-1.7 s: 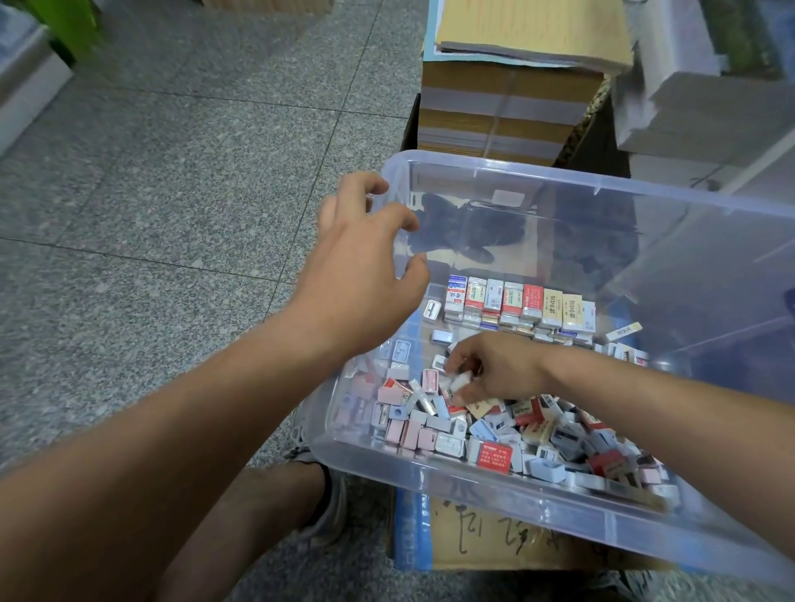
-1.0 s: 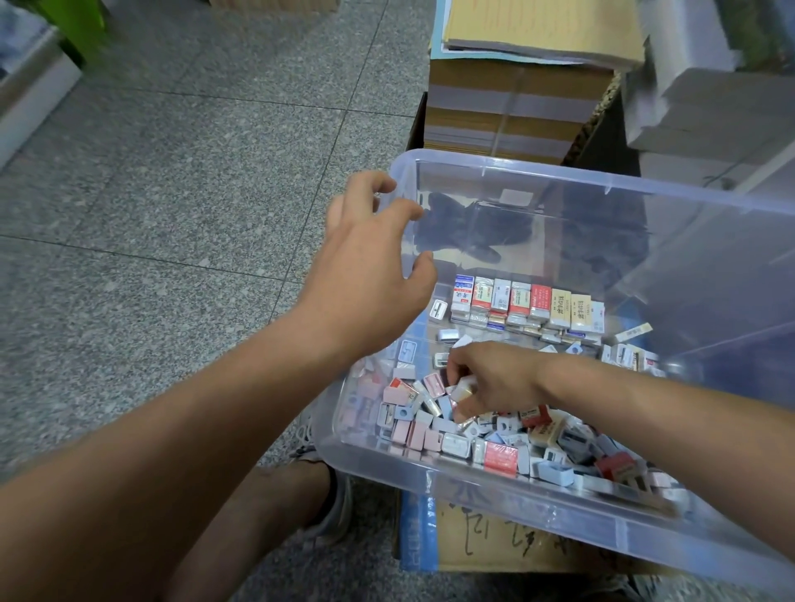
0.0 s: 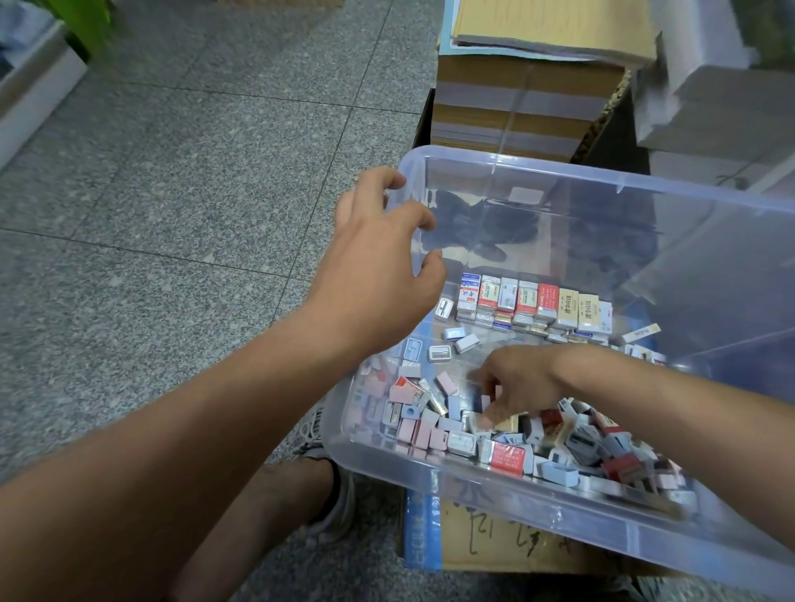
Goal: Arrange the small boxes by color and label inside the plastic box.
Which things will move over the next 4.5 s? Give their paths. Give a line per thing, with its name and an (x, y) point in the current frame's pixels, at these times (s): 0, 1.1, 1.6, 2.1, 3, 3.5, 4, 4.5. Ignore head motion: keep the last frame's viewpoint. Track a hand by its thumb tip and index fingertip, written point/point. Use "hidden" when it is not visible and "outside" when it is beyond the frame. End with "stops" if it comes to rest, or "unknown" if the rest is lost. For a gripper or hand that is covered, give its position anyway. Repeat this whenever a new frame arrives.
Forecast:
clear plastic storage bin: (591, 360) (587, 356) (589, 357) (587, 358) (607, 361) (611, 351) stops
beige-sleeved eraser: hidden hidden hidden hidden (522, 392) (565, 390) (572, 373) (579, 358)
red-sleeved eraser: hidden hidden hidden hidden (506, 350) (573, 362) (584, 347) (579, 337)
red-sleeved eraser: (407, 387) (426, 384) (429, 388) (432, 389) (542, 336) (610, 349) (535, 360) (520, 361)
blue and white eraser: hidden hidden hidden hidden hidden hidden (591, 402) (582, 386)
left hand: (438, 242)/(431, 223) (437, 243)/(430, 226) (438, 244)/(431, 227) (436, 243)/(430, 227) (465, 265)/(459, 246) (576, 352)/(588, 365) (576, 312)/(584, 334) (567, 355)/(570, 317)
right hand: (477, 425)/(490, 410) (419, 403)/(446, 397) (419, 411)/(426, 399) (426, 406)/(416, 400) (511, 366)/(521, 357) (577, 368)/(580, 356) (558, 349)/(527, 314) (581, 365)/(576, 325)

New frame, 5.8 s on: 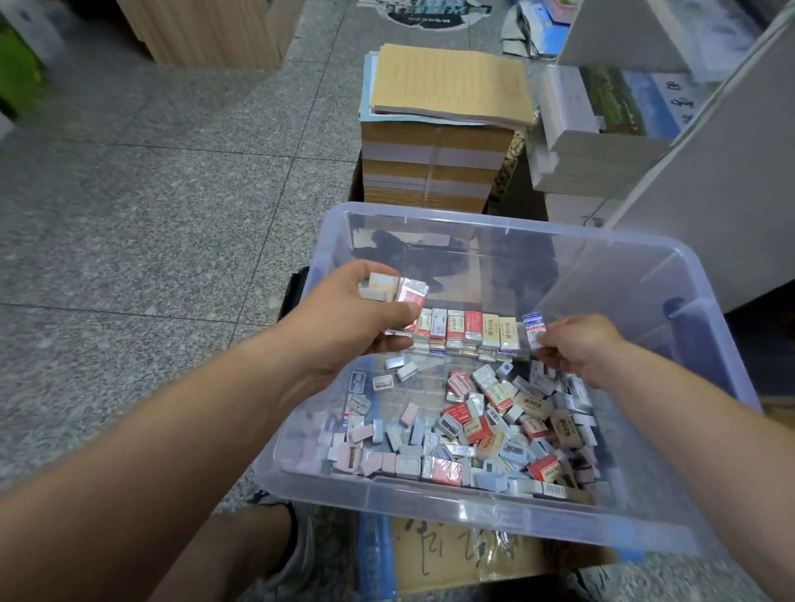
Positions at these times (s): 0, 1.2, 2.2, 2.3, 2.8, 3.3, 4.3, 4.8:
beige-sleeved eraser: hidden (371, 271) (371, 269) (380, 276) (430, 322) (428, 318) (438, 320) (438, 320)
beige-sleeved eraser: (384, 285) (341, 247) (348, 249) (358, 257) (384, 272) (396, 276) (427, 320) (423, 320)
red-sleeved eraser: (410, 302) (452, 283) (399, 320) stops
red-sleeved eraser: (373, 297) (305, 260) (307, 258) (317, 265) (344, 275) (355, 276) (395, 309) (412, 307)
blue and white eraser: (535, 330) hidden hidden hidden hidden (519, 331) stops
left hand: (418, 309)/(404, 281) (369, 273)/(361, 247) (370, 268)/(361, 244) (379, 278)/(369, 252) (388, 287)/(370, 261) (391, 297)/(389, 266) (402, 319)/(405, 300) (414, 310)/(406, 289)
right hand: (542, 343)/(543, 340) (454, 273)/(444, 279) (410, 244)/(394, 281) (396, 250)/(388, 274) (433, 327)/(442, 326) (429, 295)/(434, 317) (446, 324)/(446, 324) (436, 274)/(427, 302)

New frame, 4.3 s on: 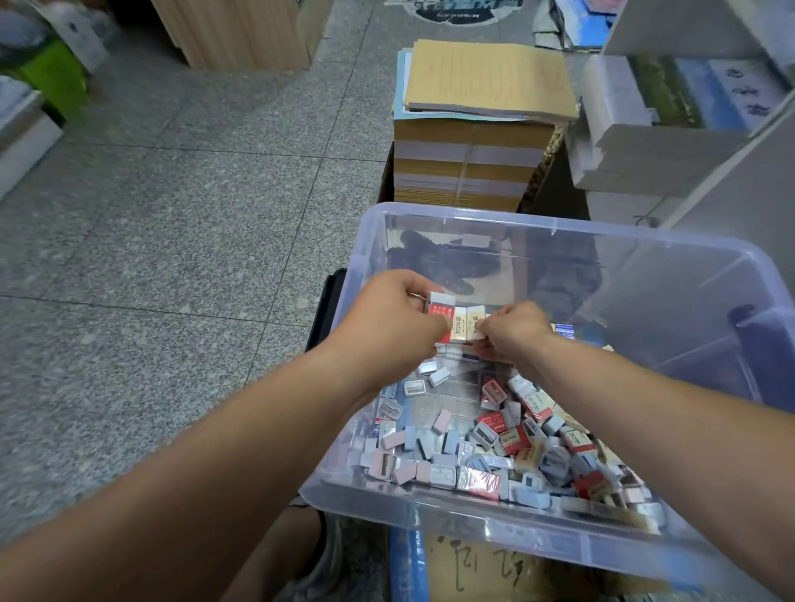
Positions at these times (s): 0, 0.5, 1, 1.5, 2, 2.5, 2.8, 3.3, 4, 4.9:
clear plastic storage bin: (550, 382) (550, 382) (550, 382) (546, 379) (536, 382) stops
red-sleeved eraser: (441, 315) (457, 313) (512, 327) (498, 328) (482, 329) stops
pale white-sleeved eraser: hidden hidden hidden hidden hidden hidden (391, 438) (395, 436) (422, 452) (400, 411)
blue and white eraser: hidden hidden hidden hidden hidden hidden hidden hidden (427, 476) (398, 429)
left hand: (442, 324)/(445, 305) (455, 315)/(446, 293) (379, 257)/(374, 234) (391, 286)/(367, 251) stops
right hand: (480, 328)/(481, 329) (476, 278)/(465, 307) (509, 331)/(511, 330) (464, 334)/(482, 351) (401, 420)/(398, 418) (395, 429)/(389, 421) (403, 435)/(401, 426) (406, 442)/(406, 425) (438, 466)/(430, 447) (409, 419)/(414, 405)

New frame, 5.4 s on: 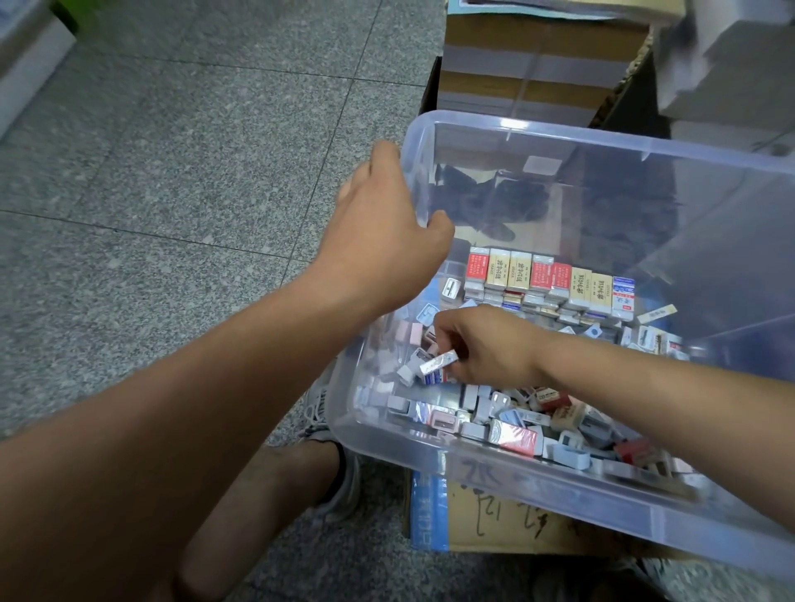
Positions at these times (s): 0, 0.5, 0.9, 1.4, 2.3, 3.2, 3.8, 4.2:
clear plastic storage bin: (595, 335) (591, 334) (591, 333) (591, 333) (588, 332) (618, 336) (637, 331) (637, 331)
pale white-sleeved eraser: (439, 362) (420, 399) (420, 399) (418, 386) (409, 391) (479, 311) (627, 283) (605, 294)
blue and white eraser: (435, 375) (424, 416) (418, 420) (406, 406) (399, 411) (460, 335) (582, 301) (561, 293)
left hand: (440, 207)/(414, 170) (442, 206)/(414, 168) (441, 205)/(415, 167) (441, 206)/(414, 166) (441, 204)/(412, 165) (442, 216)/(406, 173) (586, 353)/(567, 336) (574, 332)/(573, 307)
right hand: (451, 367)/(452, 354) (430, 413)/(422, 397) (425, 416)/(428, 399) (410, 403)/(433, 387) (402, 403)/(420, 410) (460, 334)/(492, 341) (582, 308)/(566, 308) (589, 307)/(564, 309)

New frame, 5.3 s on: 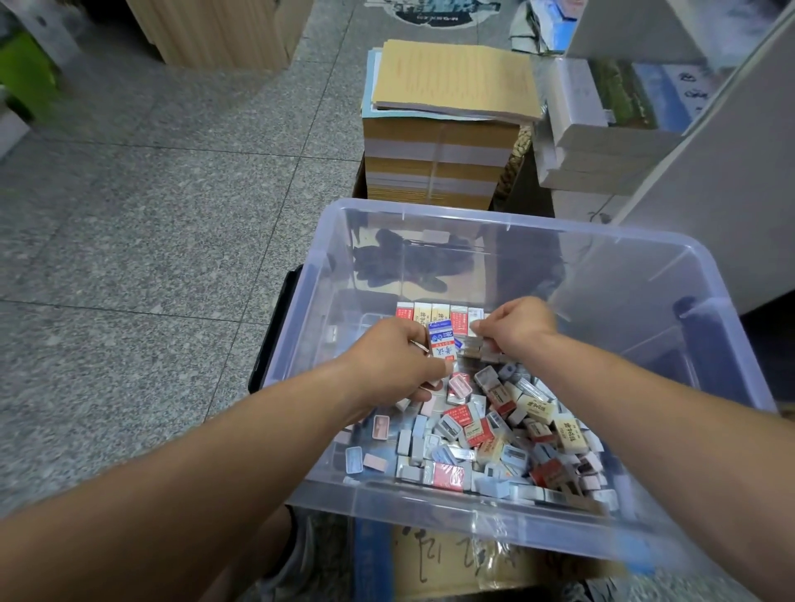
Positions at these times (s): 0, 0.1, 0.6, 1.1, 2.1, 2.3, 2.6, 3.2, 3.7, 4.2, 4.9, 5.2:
blue and white eraser: (441, 336) (440, 337) (456, 333) (494, 321) (494, 327) stops
blue and white eraser: (455, 346) (455, 345) (442, 354) (447, 347) (533, 325) (519, 329) (514, 331) stops
red-sleeved eraser: (447, 477) (447, 477) (447, 477) (447, 477) (447, 477) (447, 477) (447, 477) (440, 475) (415, 434) (421, 427) (420, 472) (416, 471)
left hand: (449, 369)/(444, 359) (449, 367)/(444, 357) (463, 374)/(441, 354) (441, 370)/(437, 350) (388, 255)/(400, 250) (342, 266)/(326, 232) (363, 284)/(336, 253) (356, 276)/(329, 243) stops
right hand: (471, 323)/(483, 332) (474, 323)/(483, 333) (454, 353)/(458, 340) (493, 325)/(502, 331) (532, 334)/(528, 326) (522, 337)/(527, 334) (517, 334)/(529, 342) (453, 474)/(454, 467) (420, 440)/(417, 434) (424, 436)/(428, 428) (421, 461)/(423, 463) (420, 468)/(419, 458)

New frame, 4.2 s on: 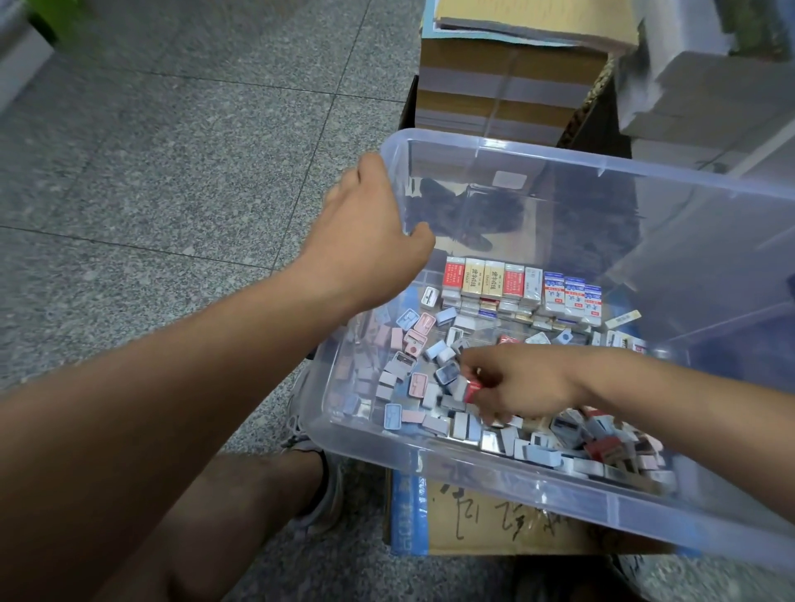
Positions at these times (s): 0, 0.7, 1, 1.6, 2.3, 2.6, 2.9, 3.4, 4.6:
red-sleeved eraser: (471, 391) (464, 435) (458, 433) (498, 389) (474, 403) (478, 406) (481, 422) (474, 427) (583, 374)
beige-sleeved eraser: hidden hidden hidden hidden hidden hidden (479, 398) (477, 404) (602, 367)
left hand: (425, 220)/(391, 180) (426, 218)/(391, 180) (427, 218)/(391, 179) (424, 217)/(392, 179) (424, 216)/(392, 182) (424, 216)/(391, 175) (424, 215)/(391, 178) (425, 215)/(391, 177) (583, 381)/(573, 377)
right hand: (475, 401)/(480, 393) (467, 424)/(468, 427) (465, 431)/(462, 421) (504, 397)/(509, 392) (475, 412)/(448, 372) (479, 415)/(456, 374) (485, 422)/(459, 383) (476, 425)/(447, 397) (562, 394)/(557, 378)

